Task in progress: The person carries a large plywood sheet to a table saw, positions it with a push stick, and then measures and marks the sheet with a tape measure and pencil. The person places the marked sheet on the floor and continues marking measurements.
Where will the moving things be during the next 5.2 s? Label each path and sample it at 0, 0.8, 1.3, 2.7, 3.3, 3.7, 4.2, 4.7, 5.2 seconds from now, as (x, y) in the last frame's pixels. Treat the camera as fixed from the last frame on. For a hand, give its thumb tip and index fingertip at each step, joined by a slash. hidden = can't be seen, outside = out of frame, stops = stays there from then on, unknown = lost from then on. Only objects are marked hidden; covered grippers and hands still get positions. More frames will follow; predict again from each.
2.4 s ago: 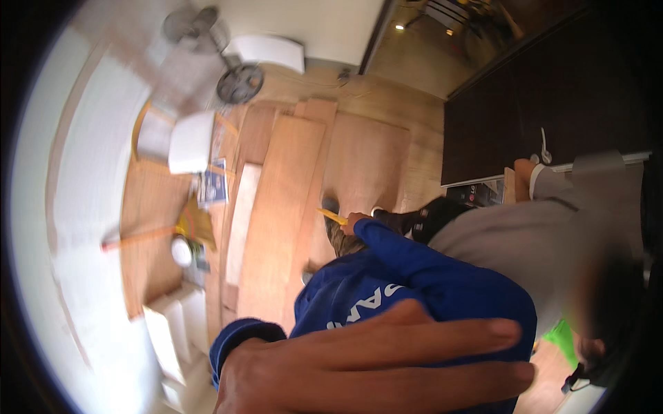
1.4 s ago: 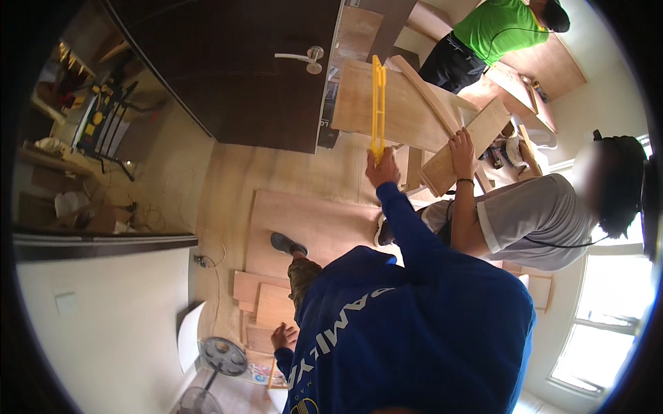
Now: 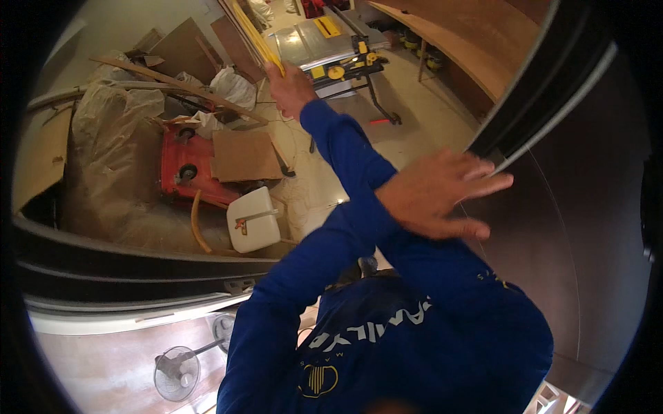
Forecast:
yellow plastic push stick: (257, 39) (417, 182) (380, 74) (374, 78) (368, 86) (364, 85) (361, 77) hidden hidden
left hand: (478, 245)/(504, 189) (295, 206)/(291, 215) (276, 124)/(275, 127) (327, 108)/(323, 118) (339, 99)/(333, 110) (339, 106)/(334, 118) (343, 114)/(339, 126) (344, 122)/(342, 134) (358, 142)/(360, 150)
right hand: (269, 72)/(275, 77) (411, 185)/(419, 188) (379, 88)/(383, 89) (383, 94)/(388, 89) (377, 103)/(380, 97) (375, 100)/(375, 97) (364, 84)/(365, 84) (362, 105)/(366, 104) (382, 117)/(386, 125)

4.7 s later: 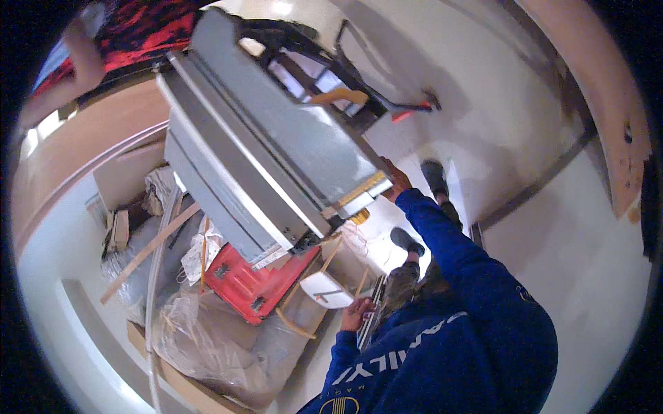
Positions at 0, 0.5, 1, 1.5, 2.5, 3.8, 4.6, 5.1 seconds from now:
metal combination square with orange head: (328, 293) (328, 293) (328, 293) (328, 293) (328, 293) (328, 306) (382, 323) (394, 317)
left hand: (366, 301)/(369, 299) (390, 301)/(394, 298) (411, 298)/(420, 286) (405, 306)/(407, 295) (379, 329)/(384, 316) (411, 329)/(417, 321) (404, 311)/(409, 307) (410, 309)/(415, 305)
right hand: (376, 183)/(381, 162) (413, 150)/(421, 162) (445, 209)/(452, 196) (410, 277)/(410, 267) (334, 278)/(332, 274) (344, 300)/(349, 298) (369, 292)/(376, 281) (393, 272)/(397, 264)

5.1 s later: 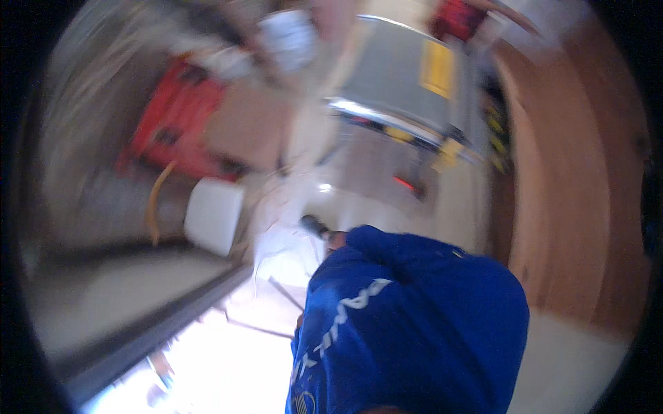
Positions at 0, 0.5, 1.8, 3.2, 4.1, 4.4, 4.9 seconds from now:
metal combination square with orange head: (287, 295) hidden (309, 359) outside outside outside outside
left hand: (304, 301)/(306, 303) (340, 295)/(339, 294) (315, 351)/(320, 347) outside outside outside outside
right hand: (342, 248)/(344, 246) (348, 217)/(346, 215) (225, 305)/(225, 304) outside outside outside outside

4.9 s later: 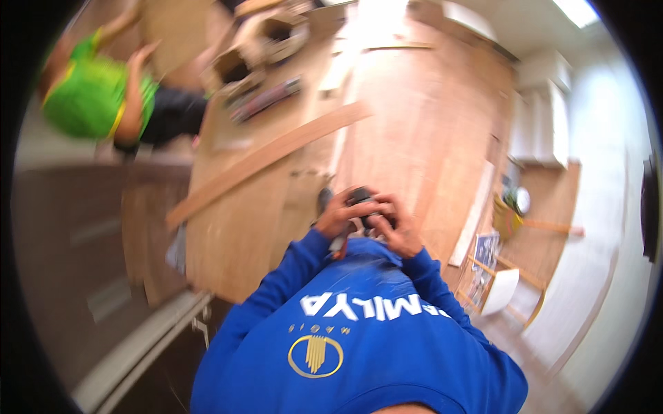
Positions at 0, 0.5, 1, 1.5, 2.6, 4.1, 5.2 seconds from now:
metal combination square with orange head: (341, 242) (485, 230) (529, 235) (539, 232) (417, 283) hidden (409, 278)
black tape measure with green blade: (362, 202) (454, 247) (477, 213) (493, 184) hidden (424, 261) (405, 261)
left hand: (370, 206)/(376, 195) (454, 259)/(454, 247) (481, 216)/(472, 224) (504, 180)/(492, 196) (394, 236)/(392, 224) (429, 261)/(428, 262) (411, 262)/(407, 256)
right hand: (370, 217)/(372, 201) (477, 225)/(472, 226) (518, 227)/(513, 228) (530, 221)/(521, 222) (425, 274)/(414, 271) (414, 273)/(414, 266) (413, 265)/(411, 259)

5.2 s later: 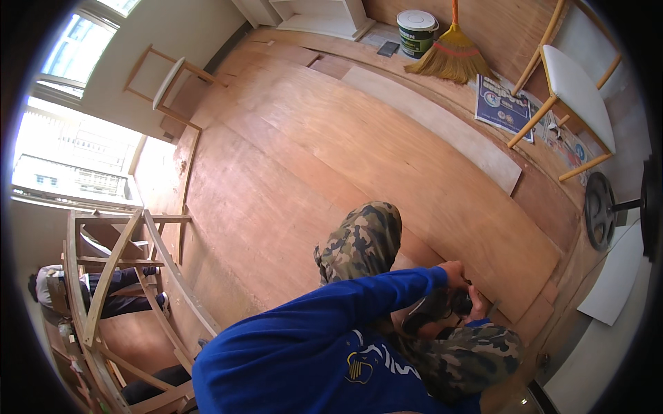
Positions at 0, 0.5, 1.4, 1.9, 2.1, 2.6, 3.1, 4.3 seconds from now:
black tape measure with green blade: (460, 299) (466, 297) (483, 291) (468, 274) (480, 298) (494, 296) (476, 235) (505, 235)
left hand: (469, 287)/(458, 285) (456, 280)/(457, 278) (365, 152)/(376, 161) (368, 166)/(369, 169) (348, 147)/(347, 151) (340, 130)/(341, 131) (372, 132)/(373, 135) (385, 141)/(381, 142)
right hand: (475, 286)/(465, 282) (468, 292)/(462, 283) (478, 295)/(477, 283) (463, 277)/(465, 264) (476, 306)/(479, 292) (489, 302)/(490, 288) (469, 238)/(472, 226) (501, 242)/(505, 225)

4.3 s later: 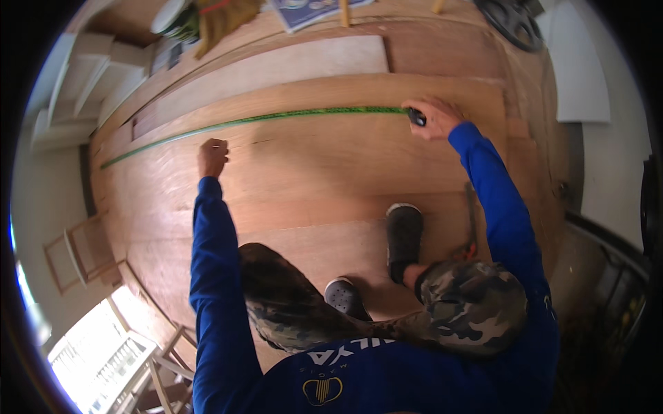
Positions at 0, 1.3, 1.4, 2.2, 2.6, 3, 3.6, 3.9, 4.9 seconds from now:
black tape measure with green blade: (416, 116) (467, 103) (466, 103) (492, 105) stops
black pencil with yellow end: hidden (500, 110) (501, 109) (523, 124) (525, 124) (523, 126) (462, 131) (457, 128) (463, 113)
left hand: (226, 140)/(226, 144) (339, 90)/(341, 85) (339, 90)/(341, 85) (342, 87)/(343, 82) (409, 86)/(407, 81) (428, 89)/(426, 84) stops
right hand: (417, 127)/(408, 106) (462, 112)/(455, 89) (462, 112)/(456, 89) (484, 114)/(488, 93) (485, 114)/(487, 93) (484, 116)/(487, 93) (454, 115)/(452, 110) (456, 109)/(450, 101) (449, 102)/(452, 101)

